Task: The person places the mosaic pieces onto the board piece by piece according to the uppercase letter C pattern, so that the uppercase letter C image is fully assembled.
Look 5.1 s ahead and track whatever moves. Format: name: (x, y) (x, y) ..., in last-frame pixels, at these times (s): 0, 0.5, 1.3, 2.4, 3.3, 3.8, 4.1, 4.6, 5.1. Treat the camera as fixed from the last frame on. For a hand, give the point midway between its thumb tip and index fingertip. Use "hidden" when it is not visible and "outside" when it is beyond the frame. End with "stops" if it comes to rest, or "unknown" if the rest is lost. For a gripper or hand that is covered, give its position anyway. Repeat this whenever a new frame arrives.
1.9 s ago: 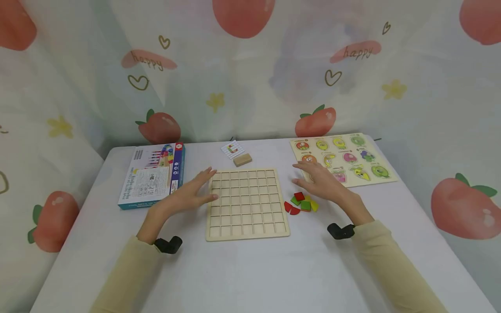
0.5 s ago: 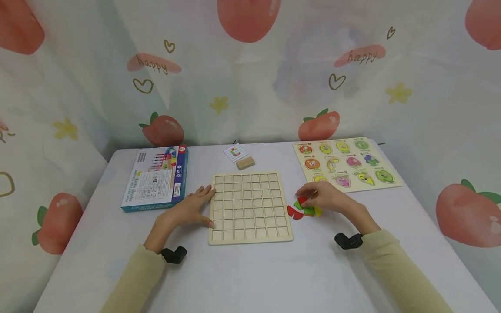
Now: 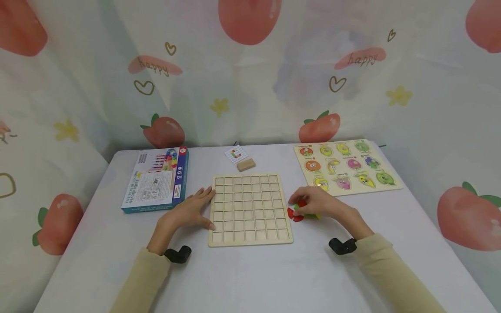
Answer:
yellow quarter-circle tile: (318, 213) (318, 213) (317, 211) (280, 189) (258, 188) stops
right hand: (300, 208) (312, 203) (325, 213) (289, 187) (266, 185) (264, 185) (265, 184) (279, 188) (296, 195)

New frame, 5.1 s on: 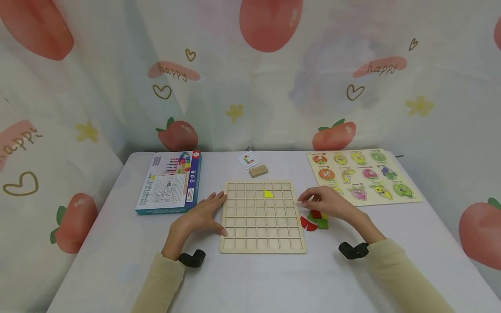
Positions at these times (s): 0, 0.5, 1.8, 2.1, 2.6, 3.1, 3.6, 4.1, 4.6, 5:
red square tile: (315, 214) (316, 213) (293, 200) (285, 195) (270, 191) (262, 192) stops
right hand: (310, 203) (323, 210) (301, 195) (294, 193) (279, 191) (270, 191) (269, 193) (279, 192) (295, 198) (315, 204)

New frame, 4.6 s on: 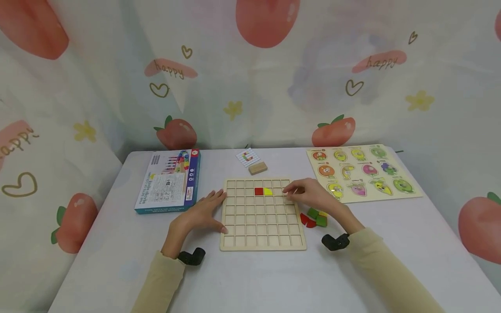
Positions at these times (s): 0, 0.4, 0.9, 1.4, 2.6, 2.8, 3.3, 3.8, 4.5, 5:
yellow quarter-circle tile: (323, 214) (323, 214) (324, 212) (323, 212) (318, 205) (311, 200) (289, 193) (270, 189) (252, 190) (250, 192)
right hand: (294, 195) (315, 201) (333, 208) (332, 211) (327, 205) (320, 199) (297, 190) (279, 186) (261, 186) (259, 188)

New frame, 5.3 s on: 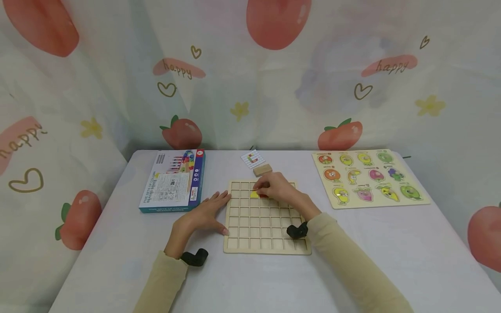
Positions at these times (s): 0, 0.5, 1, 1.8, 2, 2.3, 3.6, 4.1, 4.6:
green square tile: (317, 218) (317, 218) (317, 218) (317, 218) (316, 218) (317, 218) (294, 207) (276, 202) (263, 200)
right hand: (264, 190) (277, 191) (297, 197) (325, 213) (325, 216) (325, 217) (302, 202) (287, 200) (274, 200)

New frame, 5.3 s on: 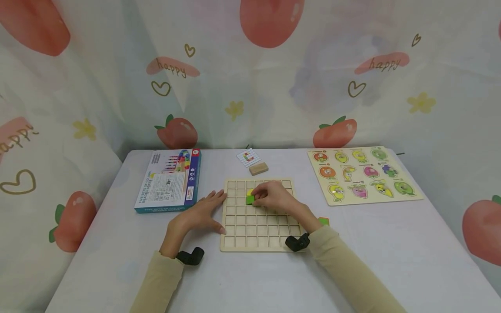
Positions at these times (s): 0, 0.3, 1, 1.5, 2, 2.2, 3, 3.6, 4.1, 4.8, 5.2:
green square tile: (324, 222) (324, 222) (324, 222) (324, 222) (323, 222) (323, 221) (310, 212) (280, 208) (264, 206) (250, 209) (251, 209)
right hand: (261, 200) (265, 199) (288, 205) (312, 211) (328, 218) (329, 221) (316, 209) (291, 206) (275, 206) (262, 209) (262, 209)

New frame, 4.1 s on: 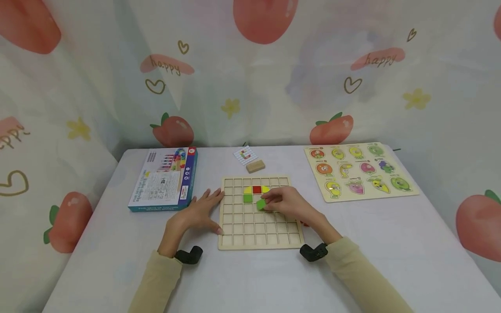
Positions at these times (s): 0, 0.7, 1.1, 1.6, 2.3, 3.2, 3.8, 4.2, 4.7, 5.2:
green square tile: (261, 204) (247, 207) stops
red quarter-circle tile: hidden hidden hidden hidden (302, 219) (303, 215) (305, 212) (297, 210) (278, 209) (263, 210)
right hand: (272, 203) (259, 207) (259, 207) (278, 207) (307, 214) (312, 214) (312, 214) (302, 211) (284, 208) (270, 209)

